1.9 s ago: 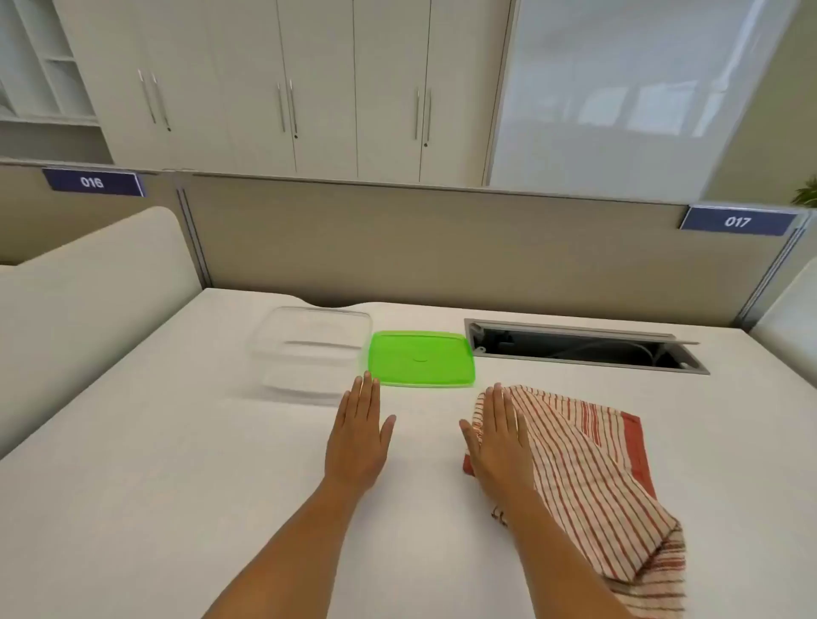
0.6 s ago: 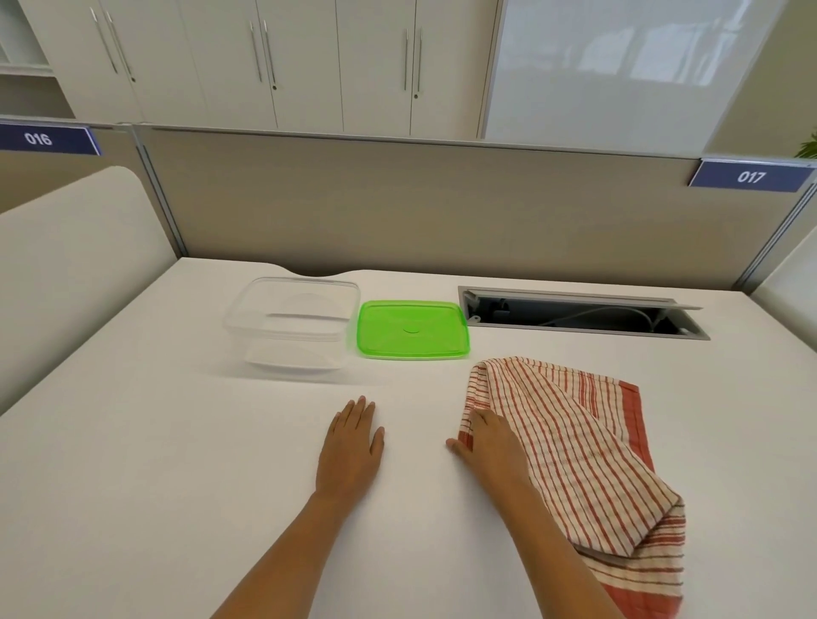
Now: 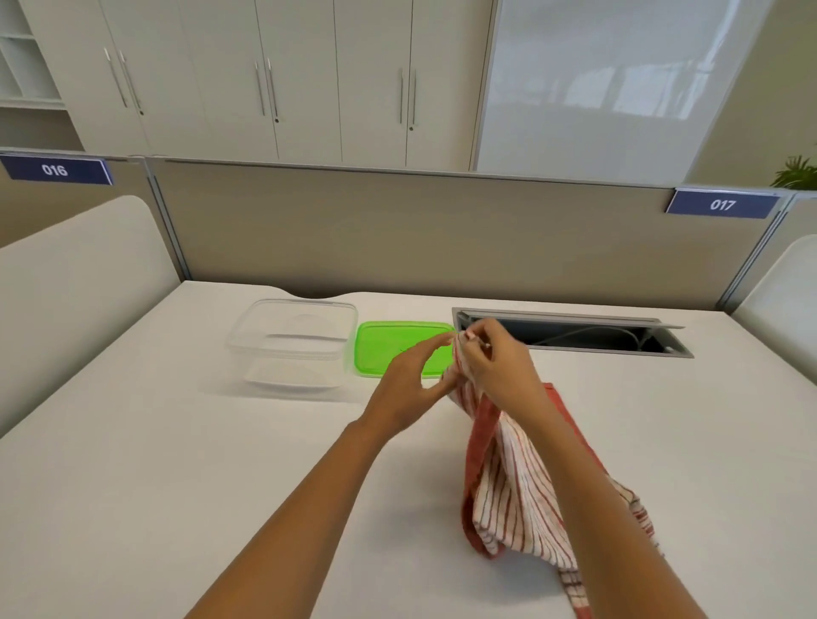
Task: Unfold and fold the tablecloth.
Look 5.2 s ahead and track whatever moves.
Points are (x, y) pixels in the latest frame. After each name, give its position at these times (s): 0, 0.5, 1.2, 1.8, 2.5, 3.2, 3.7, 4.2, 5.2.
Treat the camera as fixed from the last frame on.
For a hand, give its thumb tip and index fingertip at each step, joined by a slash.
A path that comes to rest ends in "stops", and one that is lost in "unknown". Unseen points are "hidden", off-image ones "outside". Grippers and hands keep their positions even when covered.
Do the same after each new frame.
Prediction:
red and white striped cloth: (523, 485) (519, 452) (544, 386) (452, 393) (442, 410) (440, 407) (440, 401) (503, 321) (524, 295)
left hand: (462, 373)/(456, 335) (515, 325)/(521, 291) (319, 298)/(325, 291) (298, 244)/(288, 240) (442, 235)/(446, 234) (431, 236)/(451, 239) (437, 230)/(449, 220) (438, 320)/(450, 319) (406, 349)/(418, 345)
right hand: (464, 335)/(463, 340) (496, 235)/(479, 227) (750, 189)/(743, 171) (663, 262)/(671, 257) (458, 242)/(446, 222) (450, 230)/(450, 213) (456, 219)/(453, 208) (562, 83)/(566, 63) (650, 75)/(653, 55)

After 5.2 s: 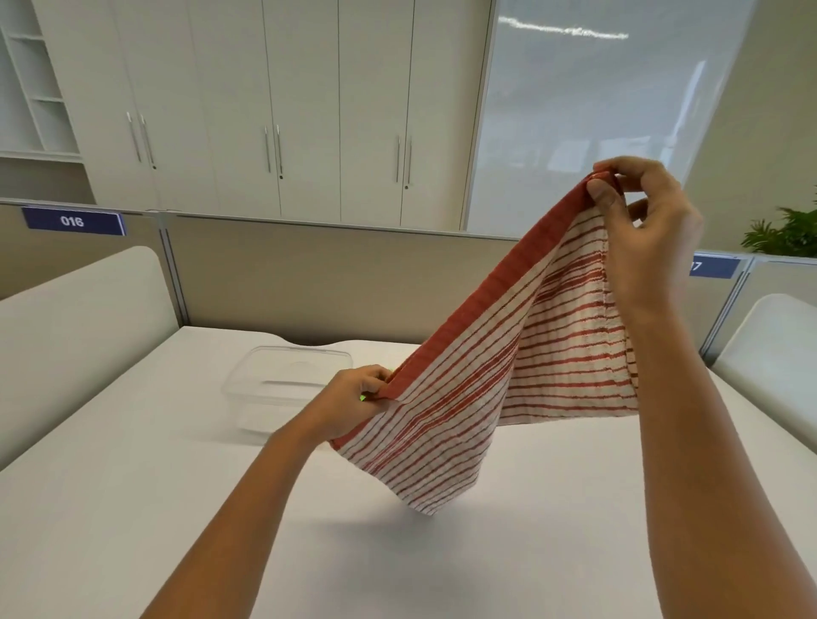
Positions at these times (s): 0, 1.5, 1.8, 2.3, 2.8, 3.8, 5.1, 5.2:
red and white striped cloth: (504, 351) (429, 539) (430, 535) (431, 520) (407, 520) (365, 502) (360, 509) (360, 512)
left hand: (398, 399)/(409, 394) (311, 447)/(304, 436) (313, 466)/(300, 470) (296, 472)/(296, 464) (287, 489)/(292, 474) (269, 479)/(290, 480) (291, 512)/(296, 489) (292, 512)/(295, 490)
right hand: (599, 175)/(602, 159) (554, 454)/(554, 444) (545, 486)/(562, 482) (561, 506)/(573, 507) (529, 454)/(530, 457) (283, 493)/(288, 478) (392, 570)/(378, 551) (395, 582)/(381, 563)

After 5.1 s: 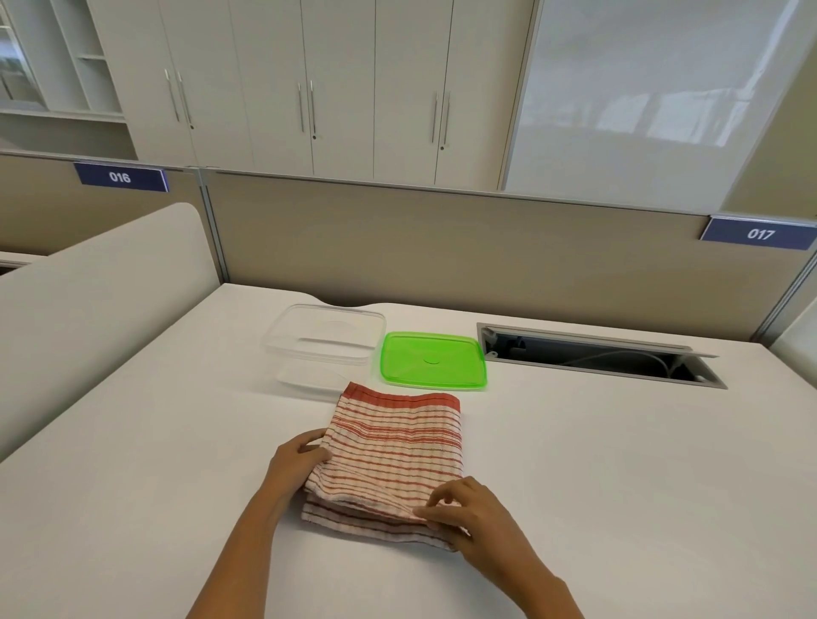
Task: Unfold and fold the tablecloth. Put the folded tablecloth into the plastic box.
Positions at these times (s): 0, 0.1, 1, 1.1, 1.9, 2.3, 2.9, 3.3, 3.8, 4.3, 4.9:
red and white striped cloth: (393, 462) (393, 465) (417, 460) (417, 460) (380, 457) (388, 446) (382, 456) (384, 457) (393, 445) (403, 404) (406, 375)
left hand: (328, 460)/(332, 440) (328, 460)/(331, 441) (360, 448)/(363, 398) (395, 432)/(394, 396) (351, 417)/(376, 419) (360, 409)/(373, 424) (357, 421)/(353, 436) (391, 438)/(363, 445) (394, 411)/(393, 411) (390, 377)/(386, 366) (361, 364)/(355, 358)
right hand: (424, 520)/(410, 502) (426, 531)/(412, 513) (480, 454)/(488, 441) (468, 452)/(483, 442) (391, 415)/(392, 393) (364, 438)/(358, 428) (342, 497)/(335, 478) (365, 493)/(350, 483) (416, 436)/(421, 413) (424, 431)/(424, 422) (453, 392)/(459, 386)

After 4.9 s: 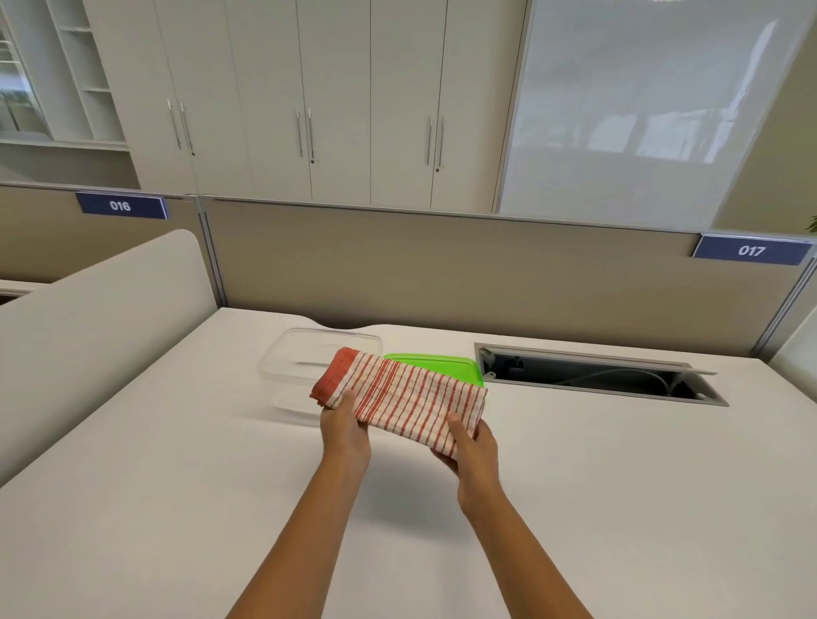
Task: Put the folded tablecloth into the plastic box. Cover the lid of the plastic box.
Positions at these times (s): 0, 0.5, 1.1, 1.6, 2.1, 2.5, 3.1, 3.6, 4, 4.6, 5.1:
red and white striped cloth: (402, 400) (383, 378) (337, 333) (324, 361) (324, 366) (331, 366) (322, 369) stops
green plastic lid: (437, 369) (437, 369) (437, 369) (437, 369) (437, 369) (437, 369) (429, 384) (420, 335) (382, 324) (350, 350) (326, 345)
left hand: (357, 389)/(351, 383) (317, 367)/(312, 367) (287, 325)/(280, 313) (298, 351)/(288, 346) (313, 359)/(307, 363) (302, 349)/(296, 359) (318, 356)/(314, 351) (340, 305)/(345, 306) (328, 294)/(337, 302) (293, 338)/(298, 330) (267, 340)/(269, 332)
right hand: (450, 415)/(456, 409) (439, 389)/(454, 379) (383, 337)/(378, 327) (347, 355)/(357, 351) (336, 363)/(351, 362) (396, 365)/(388, 356) (432, 423)/(434, 416) (437, 298)/(433, 294) (424, 290)/(445, 274) (409, 358)/(414, 344) (381, 355)/(373, 338)

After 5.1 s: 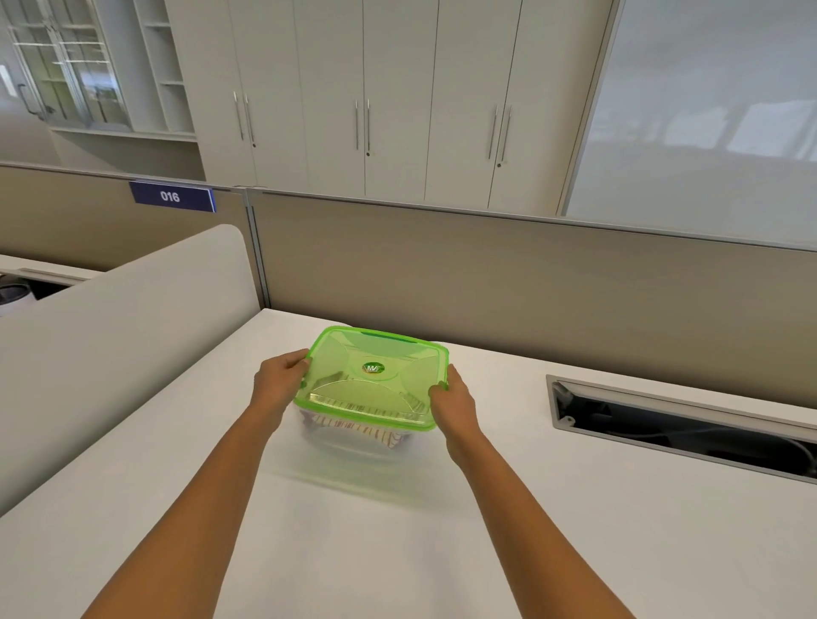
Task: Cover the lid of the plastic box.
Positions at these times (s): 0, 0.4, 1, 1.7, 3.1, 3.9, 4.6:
left hand: (305, 363)/(308, 351) (299, 366)/(302, 359) (303, 362)/(306, 361) (308, 357)/(301, 368) (322, 346)/(311, 355) (300, 356)/(302, 377) (301, 356)/(301, 376)
right hand: (439, 395)/(429, 370) (421, 401)/(417, 385) (417, 397)/(417, 379) (417, 387)/(433, 378) (436, 378)/(433, 382) stops

